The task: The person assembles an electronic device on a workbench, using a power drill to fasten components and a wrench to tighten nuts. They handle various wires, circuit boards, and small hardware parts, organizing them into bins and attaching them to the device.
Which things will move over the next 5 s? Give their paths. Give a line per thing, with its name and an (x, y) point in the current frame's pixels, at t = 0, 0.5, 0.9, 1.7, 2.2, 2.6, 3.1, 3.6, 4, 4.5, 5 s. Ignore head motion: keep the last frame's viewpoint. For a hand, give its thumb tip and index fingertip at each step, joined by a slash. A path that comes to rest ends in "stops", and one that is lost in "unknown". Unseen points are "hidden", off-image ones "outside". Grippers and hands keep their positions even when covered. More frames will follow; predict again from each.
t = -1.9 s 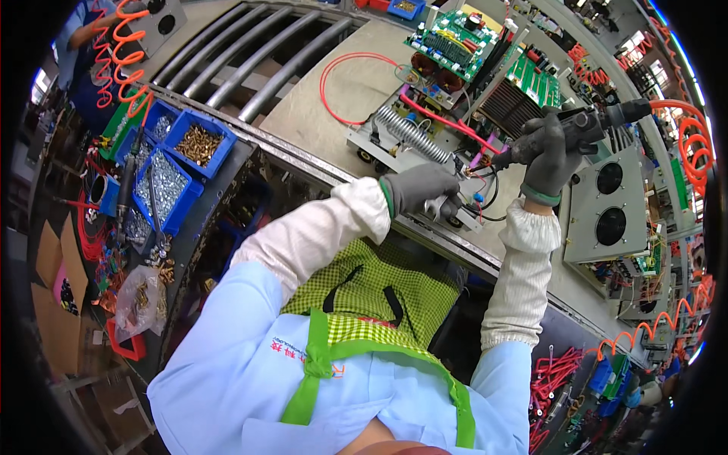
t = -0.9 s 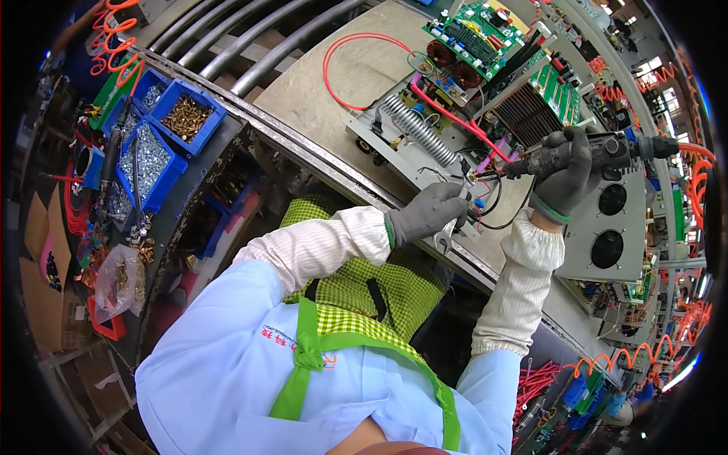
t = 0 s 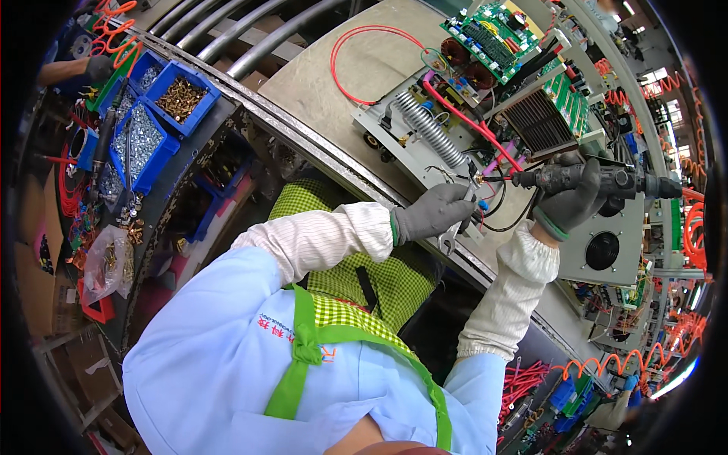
black pneumatic screwdriver: (597, 180) (599, 181) (562, 305) (506, 315) (492, 320) (504, 320) stops
steel open-end wrench: (458, 217) (455, 215) (398, 215) (179, 167) (168, 177) (168, 177) (168, 177) (168, 177) (168, 177) (168, 177) hidden
left hand: (473, 209)/(479, 212) (474, 208)/(476, 213) (401, 227)/(402, 226) (177, 173)/(174, 165) (150, 153)/(146, 142) (151, 147)/(153, 134) (154, 137)/(154, 131) (107, 165)/(111, 160) (129, 184)/(129, 178) (141, 183)/(138, 178) (101, 156)/(102, 144)
right hand: (593, 163)/(591, 152) (597, 167)/(598, 149) (548, 297)/(560, 287) (496, 302)/(492, 302) (459, 302)/(459, 293) (323, 218)/(321, 204) (205, 108)/(202, 97) (203, 99)/(203, 98) (195, 92)/(194, 88) (221, 127)/(213, 114) (358, 204)/(358, 196)

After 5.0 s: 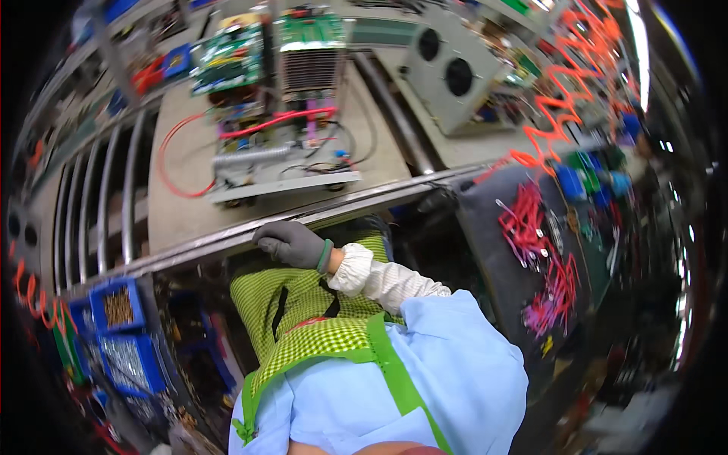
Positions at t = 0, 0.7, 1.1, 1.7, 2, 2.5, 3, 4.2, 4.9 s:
thick red cable with purple ends: hidden (574, 269) (572, 269) (589, 256) (635, 231) (447, 158) (412, 145) (343, 103) (350, 94)
left hand: (116, 402)/(109, 395) (239, 188)/(248, 188) (384, 219)/(391, 213) (389, 213)/(393, 206) (396, 234)/(408, 214) (429, 179)/(432, 177) (426, 139)/(425, 153) (341, 73)/(347, 96) (347, 71)/(346, 86)
right hand: (263, 248)/(259, 244) (553, 250)/(555, 247) (563, 272)/(569, 270) (580, 302)/(585, 289) (600, 279)/(602, 278) (430, 214)/(426, 208) (401, 163)/(404, 156) (329, 40)/(320, 36) (337, 46)/(318, 40)

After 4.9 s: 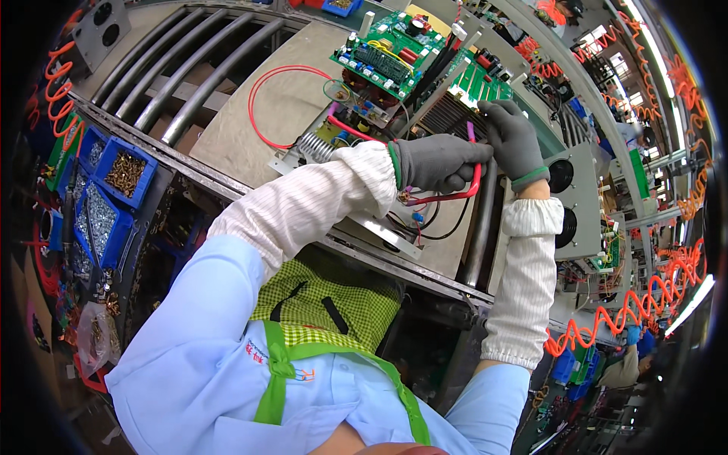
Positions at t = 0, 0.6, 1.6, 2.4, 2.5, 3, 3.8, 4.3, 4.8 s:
thick red cable with purple ends: (473, 189) (492, 186) (491, 182) (491, 189) (493, 192) stops
small silver nut and washers: hidden hidden hidden hidden (427, 135) (459, 123) hidden hidden hidden
left hand: (486, 159)/(474, 174) (501, 155)/(492, 172) (510, 178)/(481, 200) (451, 125)/(450, 120) (449, 126)/(446, 111) (462, 123)/(466, 124) (467, 133)/(476, 126) (460, 140)/(449, 137) (465, 123)/(466, 127)
right hand: (493, 123)/(482, 103) (486, 127)/(482, 103) (476, 117)/(483, 104) (474, 119)/(484, 105) (475, 119)/(484, 106) (474, 120)/(484, 105) (485, 124)/(485, 104) stops

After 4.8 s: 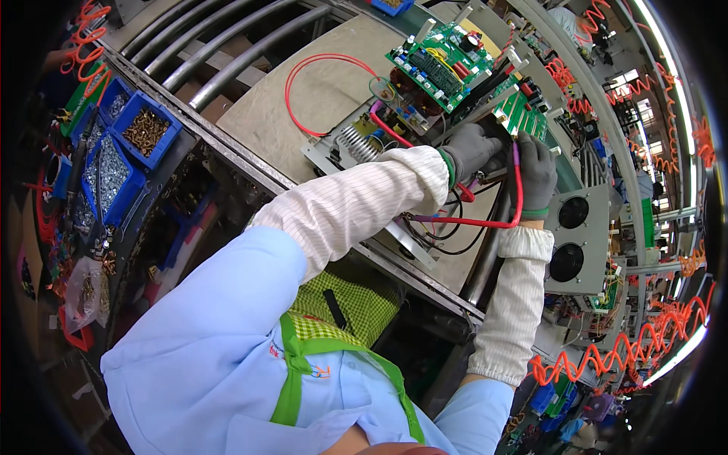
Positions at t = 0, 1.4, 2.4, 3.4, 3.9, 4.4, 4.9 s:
black pneumatic screwdriver: hidden hidden (634, 305) (630, 107) (623, 99) (623, 104) (624, 106)
thick red cable with purple ends: (515, 222) (503, 215) (476, 186) (489, 204) (492, 208) (496, 216) (494, 213)
left hand: (498, 146)/(499, 150) (508, 129)/(507, 137) (509, 132)/(509, 139) (511, 158)/(513, 161) (520, 150)/(518, 159) (522, 144)/(523, 156) (523, 151)/(524, 151)
right hand: (519, 148)/(522, 131) (468, 282)/(471, 270) (628, 274)/(643, 267) (603, 88)/(613, 87) (607, 75)/(626, 84) (609, 79)/(628, 89) (609, 83)/(627, 93)

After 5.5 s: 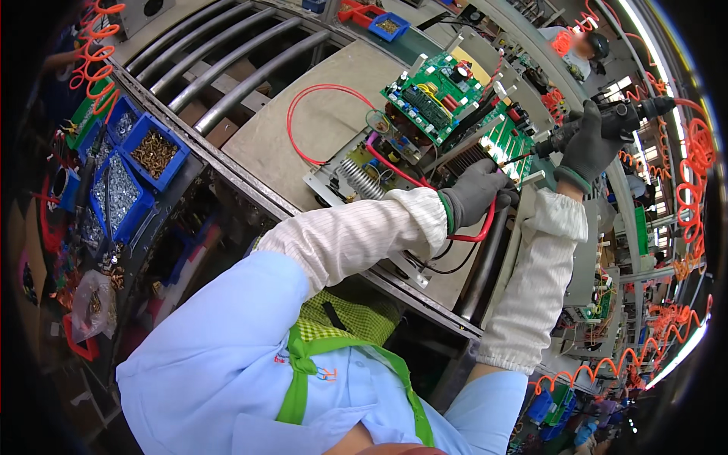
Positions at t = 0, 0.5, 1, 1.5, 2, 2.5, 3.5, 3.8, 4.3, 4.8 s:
black pneumatic screwdriver: (603, 123) (601, 122) (603, 115) (599, 128) (594, 119) (597, 305) (464, 348) stops
thick red cable with purple ends: (483, 235) (482, 234) (485, 234) (510, 221) (492, 234) (488, 225) (474, 203) (464, 190) (466, 210) (475, 201)
yellow-handled pliers: hidden hidden hidden hidden hidden hidden outside outside outside (446, 327)
left hand: (509, 177)/(512, 177) (510, 175)/(513, 176) (439, 256)/(448, 231) (487, 243)/(472, 253) (468, 254)/(458, 266) (450, 258)/(457, 245) (407, 231)/(413, 224) (397, 225)/(395, 218) (423, 241)/(406, 238) (425, 243)/(428, 236)
right hand: (590, 102)/(606, 108) (587, 102)/(605, 107) (582, 92)/(599, 94) (589, 100)/(594, 104) (587, 94)/(594, 97) (572, 298)/(584, 286) (417, 344)/(424, 344) outside outside (439, 348)/(452, 333)

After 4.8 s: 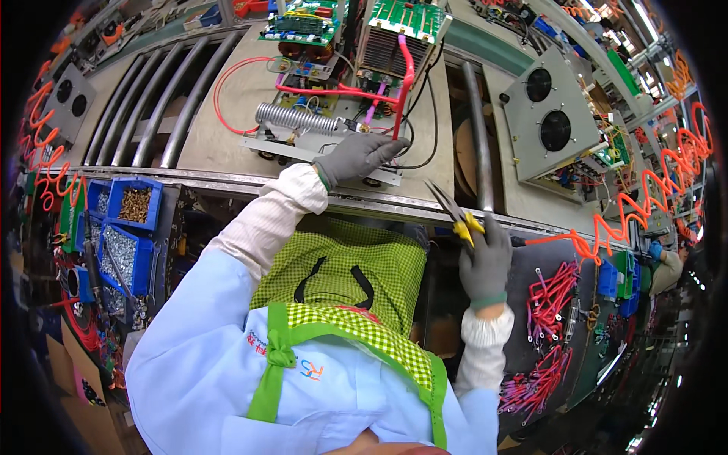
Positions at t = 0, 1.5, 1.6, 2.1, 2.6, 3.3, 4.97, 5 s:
thick red cable with purple ends: (409, 75) (415, 86) (412, 84) (415, 83) (428, 86) (408, 84) stops
yellow-handled pliers: (461, 221) (441, 176) (471, 207) hidden hidden hidden (532, 345) (532, 345)
left hand: (398, 148)/(402, 143) (394, 156)/(388, 152) (393, 156)/(386, 153) (390, 153)/(384, 148) (389, 168)/(378, 151) (312, 172)/(304, 145) (402, 199)/(414, 172) (419, 184)/(429, 158)
right hand: (469, 250)/(474, 228) (464, 194)/(462, 183) (481, 231)/(486, 214) (520, 373)/(528, 372) (510, 365)/(520, 361) (527, 304)/(534, 299) (408, 189)/(387, 191) (419, 186)/(402, 184)

